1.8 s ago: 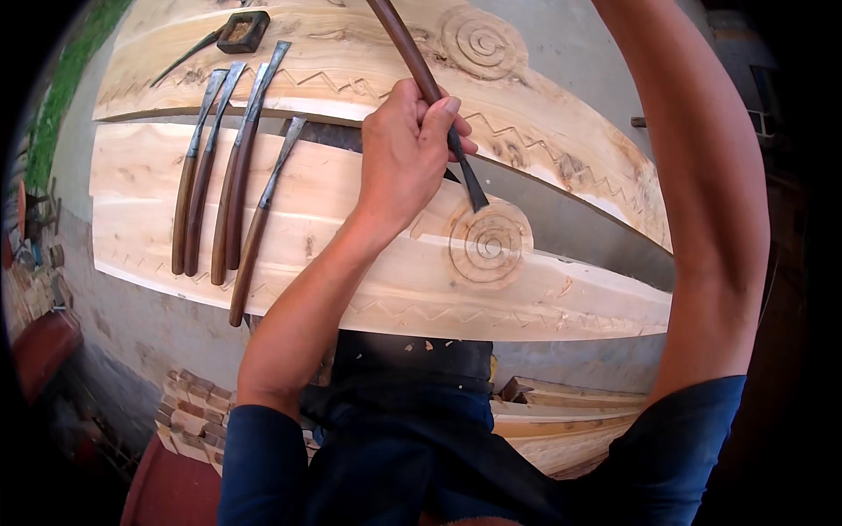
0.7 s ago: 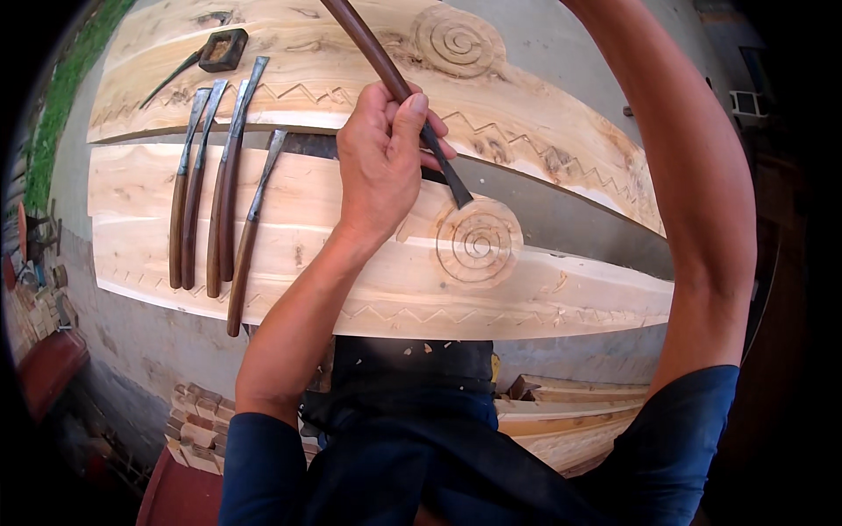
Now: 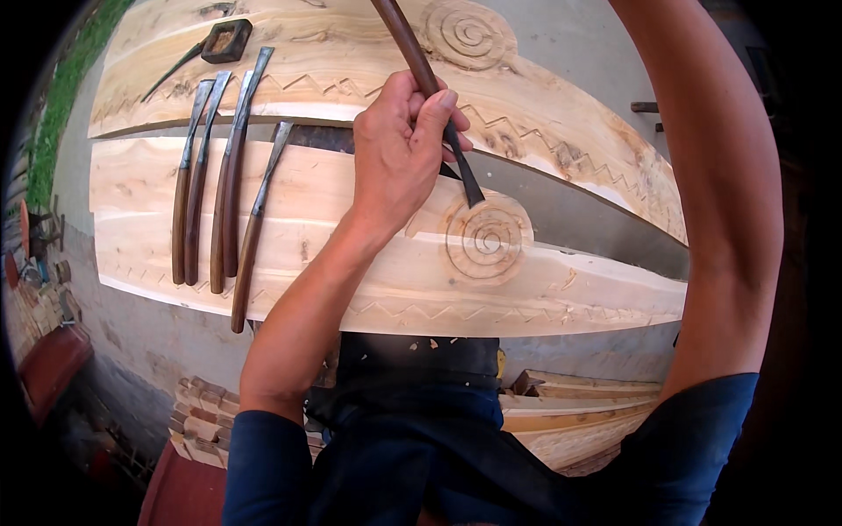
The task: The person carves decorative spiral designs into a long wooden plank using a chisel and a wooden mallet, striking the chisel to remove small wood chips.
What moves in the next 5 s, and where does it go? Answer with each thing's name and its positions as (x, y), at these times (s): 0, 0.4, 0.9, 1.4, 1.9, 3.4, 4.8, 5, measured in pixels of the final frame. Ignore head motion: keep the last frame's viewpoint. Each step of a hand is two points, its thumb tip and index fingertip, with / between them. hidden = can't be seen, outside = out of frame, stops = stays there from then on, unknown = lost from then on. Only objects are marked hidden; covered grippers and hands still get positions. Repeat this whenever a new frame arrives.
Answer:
wood-handled chisel with dark flared blade: (430, 91) (438, 92) (436, 93) (439, 91) (466, 69) (462, 87) (461, 82) (470, 84)
left hand: (452, 89)/(451, 91) (457, 94)/(454, 102) (455, 98)/(454, 101) (459, 98)/(457, 102) (489, 72)/(487, 67) (477, 84)/(474, 91) (486, 86)/(472, 97) (487, 88)/(474, 98)

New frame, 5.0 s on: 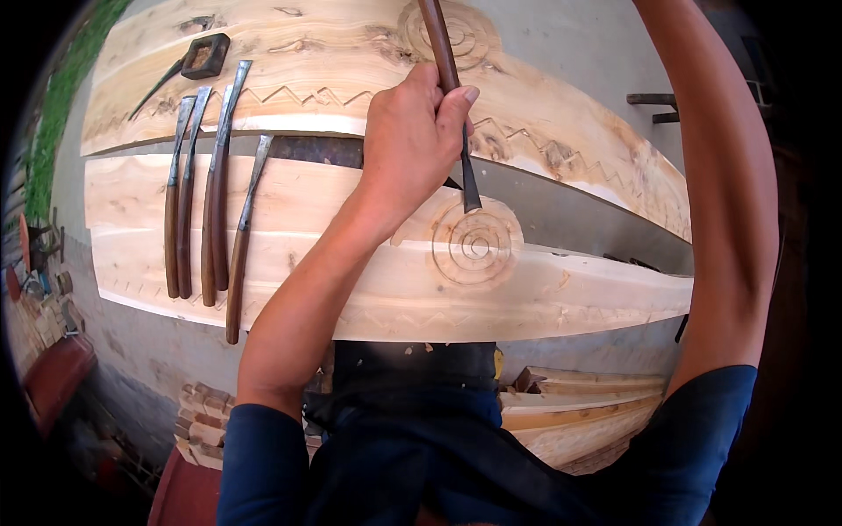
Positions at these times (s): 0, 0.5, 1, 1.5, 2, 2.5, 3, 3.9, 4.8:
wood-handled chisel with dark flared blade: (451, 85) (450, 87) (426, 86) (421, 75) (429, 81) (437, 87) (441, 88) (451, 83) (456, 86)
left hand: (468, 89)/(456, 99) (468, 91)/(457, 102) (451, 71)/(458, 81) (446, 68)/(437, 79) (451, 74)/(441, 89) (460, 77)/(451, 90) (462, 77)/(450, 95) (473, 84)/(459, 99) (474, 90)/(457, 105)

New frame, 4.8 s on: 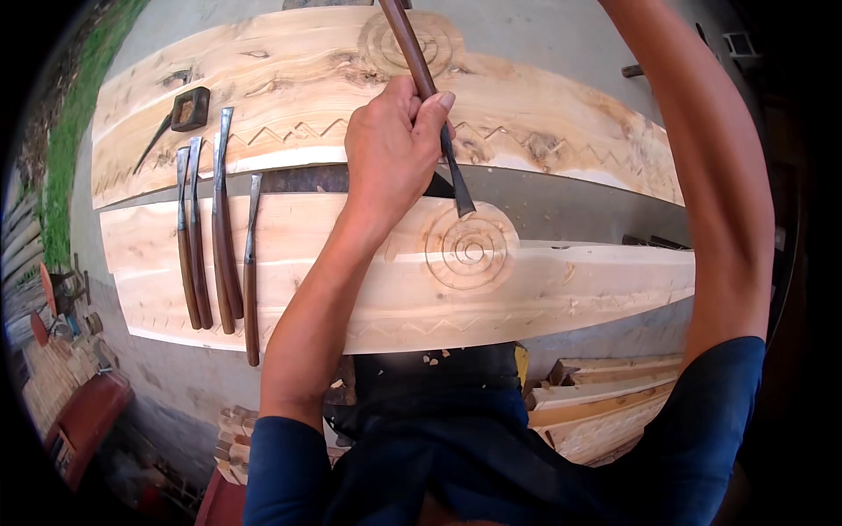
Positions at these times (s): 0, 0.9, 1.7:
wood-handled chisel with dark flared blade: (429, 96) (452, 73) (457, 83)
left hand: (447, 97)/(435, 113) (470, 73)/(476, 76) (474, 81)/(468, 91)
right hand: outside outside (520, 4)/outside

